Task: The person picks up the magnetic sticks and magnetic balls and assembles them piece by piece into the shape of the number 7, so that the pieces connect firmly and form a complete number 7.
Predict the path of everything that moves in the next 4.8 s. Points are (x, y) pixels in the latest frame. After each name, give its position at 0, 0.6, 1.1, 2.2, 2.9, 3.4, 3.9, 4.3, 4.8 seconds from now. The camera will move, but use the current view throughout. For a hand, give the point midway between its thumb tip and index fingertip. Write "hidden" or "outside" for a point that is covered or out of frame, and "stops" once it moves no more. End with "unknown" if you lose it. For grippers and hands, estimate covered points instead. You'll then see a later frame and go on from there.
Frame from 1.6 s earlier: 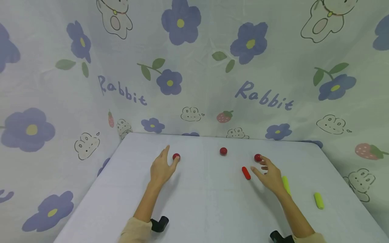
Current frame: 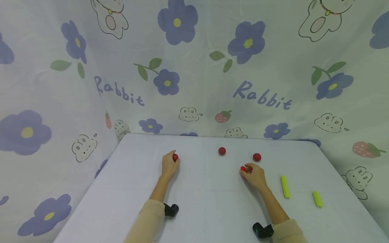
red magnetic ball: (175, 157) (176, 159) (182, 161) (192, 166) (196, 166) (199, 166) stops
red magnetic stick: (245, 169) (245, 168) (243, 168) (229, 170) (220, 168) (217, 167) stops
left hand: (173, 157) (174, 159) (179, 162) (189, 168) (193, 167) (196, 167) stops
right hand: (241, 171) (240, 170) (238, 169) (225, 171) (214, 169) (212, 168) (210, 168) stops

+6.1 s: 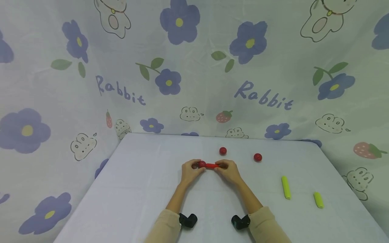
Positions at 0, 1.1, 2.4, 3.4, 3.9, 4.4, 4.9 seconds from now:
red magnetic ball: (223, 151) (223, 151) (223, 150) (226, 157) (226, 162) (225, 165) (224, 167)
right hand: (212, 168) (227, 153) (219, 150) (222, 158) (222, 163) (222, 166) (220, 168)

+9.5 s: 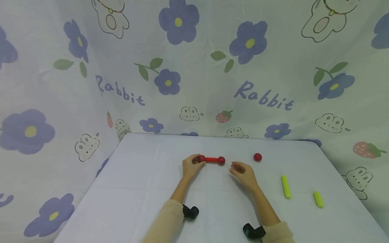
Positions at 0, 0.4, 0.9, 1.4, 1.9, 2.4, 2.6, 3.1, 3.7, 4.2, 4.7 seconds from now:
long yellow magnetic stick: (286, 187) (286, 187) (286, 187) (286, 187) (286, 187) (286, 187) (286, 187) (286, 186) (286, 186) (284, 183) (275, 182)
right hand: (228, 168) (235, 172) (243, 178) (254, 182) (267, 184) (286, 185) (291, 187) (290, 190) (287, 190) (284, 187) (275, 185)

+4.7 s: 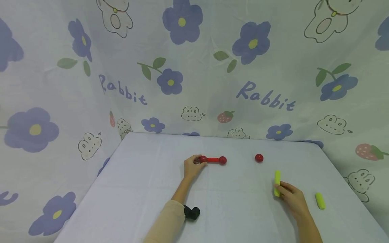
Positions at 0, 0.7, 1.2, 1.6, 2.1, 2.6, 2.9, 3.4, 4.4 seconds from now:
long yellow magnetic stick: (277, 183) (262, 180) (251, 177) (244, 175) (236, 173) (230, 172) (227, 172) (222, 171) (219, 172)
right hand: (276, 186) (260, 182) (250, 179) (242, 177) (233, 174) (228, 173) (225, 173) (219, 172) (217, 173)

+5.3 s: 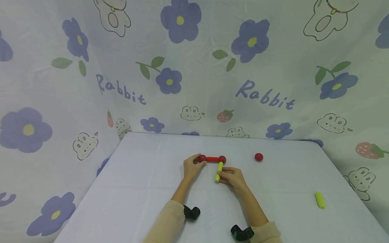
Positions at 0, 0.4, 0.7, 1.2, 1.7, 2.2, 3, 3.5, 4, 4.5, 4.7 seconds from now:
left hand: (200, 159) (199, 159) (197, 160) (204, 166) (214, 168) (215, 169) (218, 171) stops

